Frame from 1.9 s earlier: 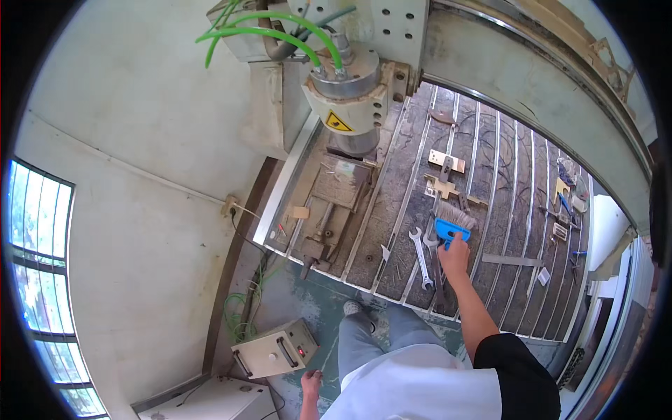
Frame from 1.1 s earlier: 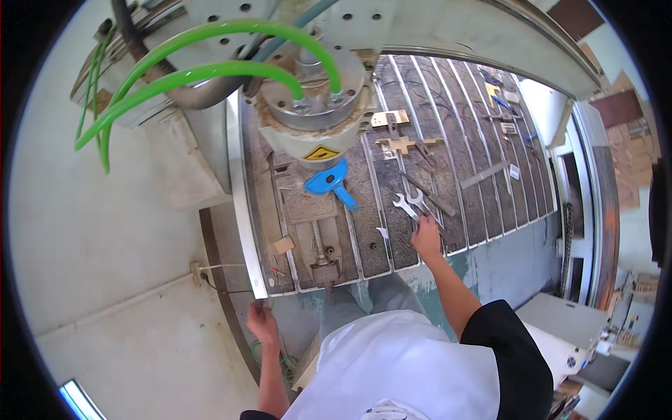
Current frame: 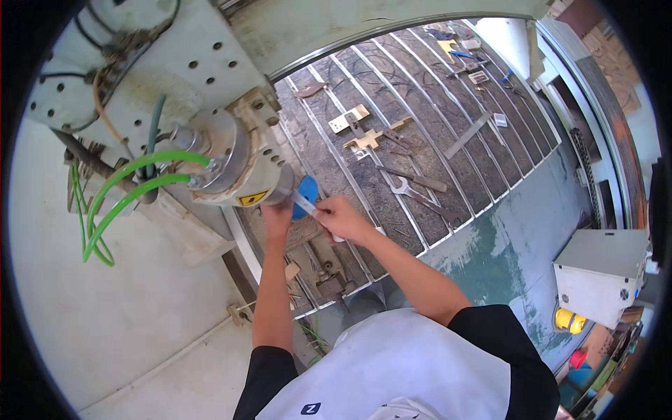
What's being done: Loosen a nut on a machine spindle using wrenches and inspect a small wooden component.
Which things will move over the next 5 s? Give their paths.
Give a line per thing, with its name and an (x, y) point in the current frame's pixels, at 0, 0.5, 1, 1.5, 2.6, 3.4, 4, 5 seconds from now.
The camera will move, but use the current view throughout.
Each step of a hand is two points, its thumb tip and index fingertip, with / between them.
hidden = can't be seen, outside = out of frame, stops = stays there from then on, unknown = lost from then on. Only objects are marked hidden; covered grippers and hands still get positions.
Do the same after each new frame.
shiny silver open-end wrench: (313, 210) (284, 234) (275, 233) (266, 230) (273, 229) (261, 230) (261, 231) (282, 230)
large rusty open-end wrench: (425, 202) (425, 202) (426, 205) (409, 218) (306, 246) (276, 243) (273, 244) hidden
left hand: (289, 195)/(278, 183) (279, 227)/(297, 235) (267, 228)/(282, 236) (265, 231)/(272, 233) (306, 263)/(275, 241) (269, 256)/(254, 252) (266, 255)/(253, 249) (303, 248)/(294, 245)
right hand: (313, 214)/(319, 226) (398, 211)/(398, 203) (440, 221)/(442, 212) (415, 233)/(422, 232) (289, 236)/(287, 247) (254, 223)/(254, 229) (253, 223)/(254, 229) (280, 210)/(266, 225)

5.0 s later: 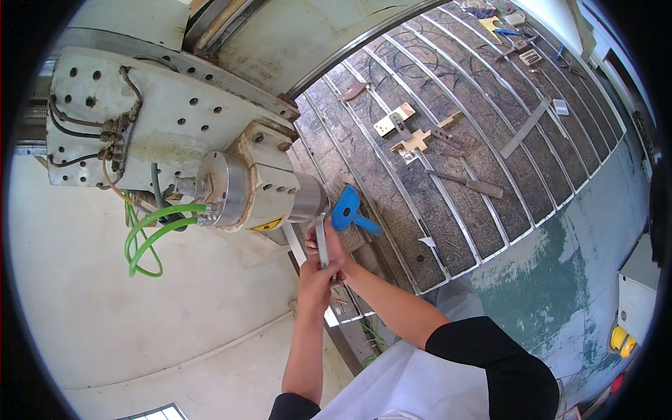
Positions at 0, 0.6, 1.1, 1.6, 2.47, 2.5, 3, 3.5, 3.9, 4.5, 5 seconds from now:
shiny silver open-end wrench: (321, 243) hidden hidden (295, 238) (301, 238) (299, 235) (298, 235) (297, 235) (296, 235) (331, 213) (303, 233)
large rusty open-end wrench: hidden (382, 195) (379, 194) (376, 207) (374, 241) (374, 239) (367, 219) (373, 210) (378, 225) (360, 218) (365, 242)
left hand: (340, 261)/(332, 258) (282, 225)/(273, 215) (281, 227)/(272, 218) (303, 240)/(290, 254) (315, 235)/(311, 248) (308, 235)/(303, 245) (267, 229)/(262, 215) (292, 231)/(285, 218) (304, 232)/(297, 233) (338, 200)/(346, 205) (312, 229)/(314, 237)
right hand: (324, 221)/(310, 236) (346, 202)/(360, 196) (349, 201)/(355, 193) (352, 205)/(357, 212) (354, 215)/(350, 229) (351, 215)/(348, 230) (334, 209)/(344, 223) (342, 207)/(354, 218) (346, 208)/(353, 226) (328, 213)/(320, 233) (345, 210)/(342, 234)

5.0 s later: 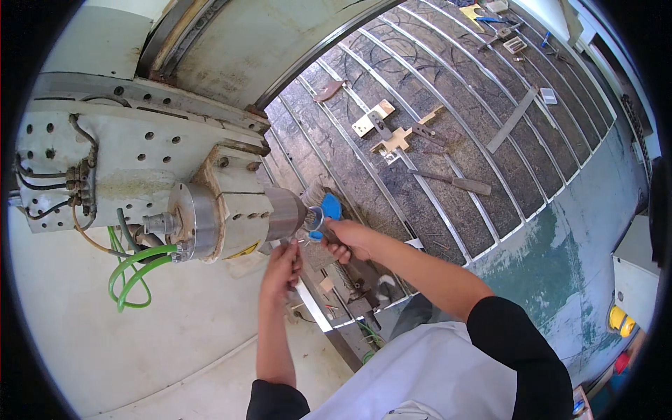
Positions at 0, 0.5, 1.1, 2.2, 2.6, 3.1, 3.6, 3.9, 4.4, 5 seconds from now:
shiny silver open-end wrench: (286, 247) hidden hidden (281, 253) (282, 251) (293, 248) (298, 255) (297, 253) (306, 251) (288, 255)
large rusty open-end wrench: (350, 250) (346, 237) (351, 230) (327, 259) (317, 263) (311, 262) (338, 277) (352, 244) (347, 240) (315, 273)
left hand: (294, 242)/(297, 249) (261, 240)/(257, 227) (258, 249)/(262, 260) (284, 251)/(281, 267) (287, 249)/(286, 266) (299, 253)/(300, 268) (307, 259)/(303, 271) (302, 257)/(302, 268) (309, 253)/(317, 262) (328, 289)/(276, 271)
right hand: (326, 219)/(326, 244) (314, 212)/(322, 238) (342, 231)/(355, 244) (329, 272)/(336, 280) (309, 274)/(314, 282) (304, 275)/(305, 275) (341, 272)/(336, 290) (356, 252)/(360, 248) (352, 251)/(358, 249) (294, 244)/(286, 250)

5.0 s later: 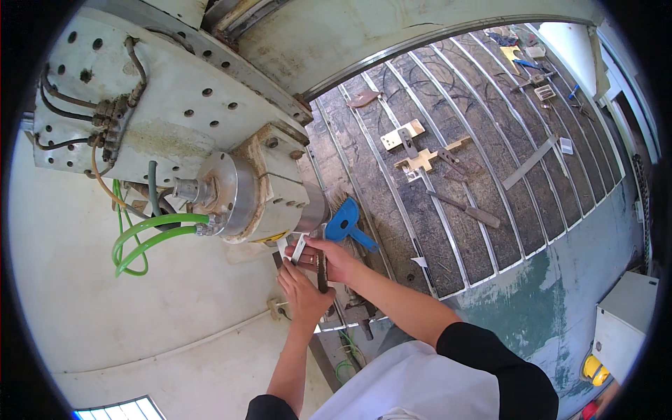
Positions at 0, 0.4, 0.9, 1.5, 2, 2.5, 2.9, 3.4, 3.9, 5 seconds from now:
shiny silver open-end wrench: (298, 250) (292, 257) (302, 261) (309, 258) (307, 255) (294, 254) (294, 255) (306, 262) (318, 250) (354, 216)
large rusty open-end wrench: (322, 272) (308, 273) (305, 275) (350, 283) (350, 263) (318, 268) (309, 269) (310, 274) (330, 269) (320, 289)
left hand: (331, 290)/(283, 263) (309, 279)/(279, 261) (306, 277)/(294, 271) (313, 266)/(313, 267) (332, 279)/(304, 262) (324, 285)/(283, 256) (306, 277)/(287, 264) (302, 277)/(299, 276) (309, 252)/(317, 269) (347, 216)/(362, 217)
right hand: (307, 240)/(298, 244) (292, 236)/(292, 241) (293, 240)/(298, 247) (334, 256)/(335, 263) (328, 235)/(328, 237) (298, 236)/(294, 235) (292, 237)/(292, 238) (296, 241)/(299, 246) (332, 224)/(313, 239) (322, 255)/(308, 272)

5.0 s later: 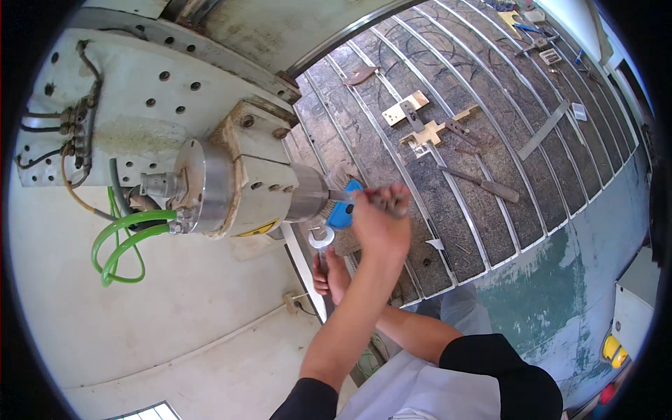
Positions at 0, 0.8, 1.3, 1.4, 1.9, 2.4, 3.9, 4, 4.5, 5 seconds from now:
shiny silver open-end wrench: (355, 197) (382, 241) (393, 261) (426, 243) (434, 193) stops
large rusty open-end wrench: (327, 281) (359, 246) (439, 244) (460, 231) (460, 199) stops
dark metal collet nut: hidden hidden hidden hidden hidden hidden hidden hidden (344, 207) (380, 190)
left hand: (350, 199)/(367, 198) (281, 234)/(277, 230) (406, 263)/(409, 262) (432, 250)/(435, 249) (383, 217)/(369, 213) (326, 198)/(308, 190) (329, 198)/(309, 193) (329, 198)/(309, 194) (330, 199)/(316, 196) (329, 199)/(310, 195)
right hand: (328, 244)/(314, 264) (334, 203)/(333, 229) (426, 219)/(428, 217) (449, 213)/(454, 205) (404, 200)/(398, 178) (331, 199)/(319, 185) (333, 200)/(327, 191) (334, 203)/(329, 193) (344, 209)/(336, 194) (375, 201)/(377, 187)

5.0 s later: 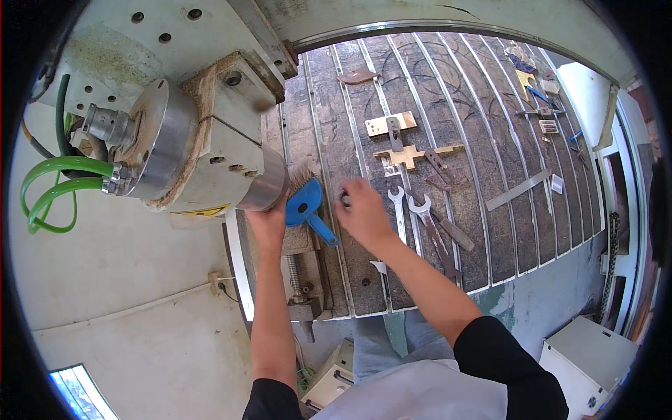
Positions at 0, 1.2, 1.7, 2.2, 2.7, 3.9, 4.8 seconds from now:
dark metal collet nut: (345, 199) (381, 218) stops
file with wooden handle: (445, 225) (457, 194) (344, 178) (331, 182) (339, 167) (321, 164) (302, 177)
left hand: (287, 191)/(268, 181) (295, 201)/(277, 188) (297, 203)/(280, 195) (296, 193)/(284, 186) (294, 192)/(288, 187) (295, 190)/(283, 183) (292, 189)/(283, 182)
right hand: (334, 207)/(340, 194) (473, 220)/(478, 210) (361, 190)/(360, 184) (354, 195)/(354, 188) (418, 188)/(420, 165) (308, 177)/(311, 167) (399, 228)/(411, 221)

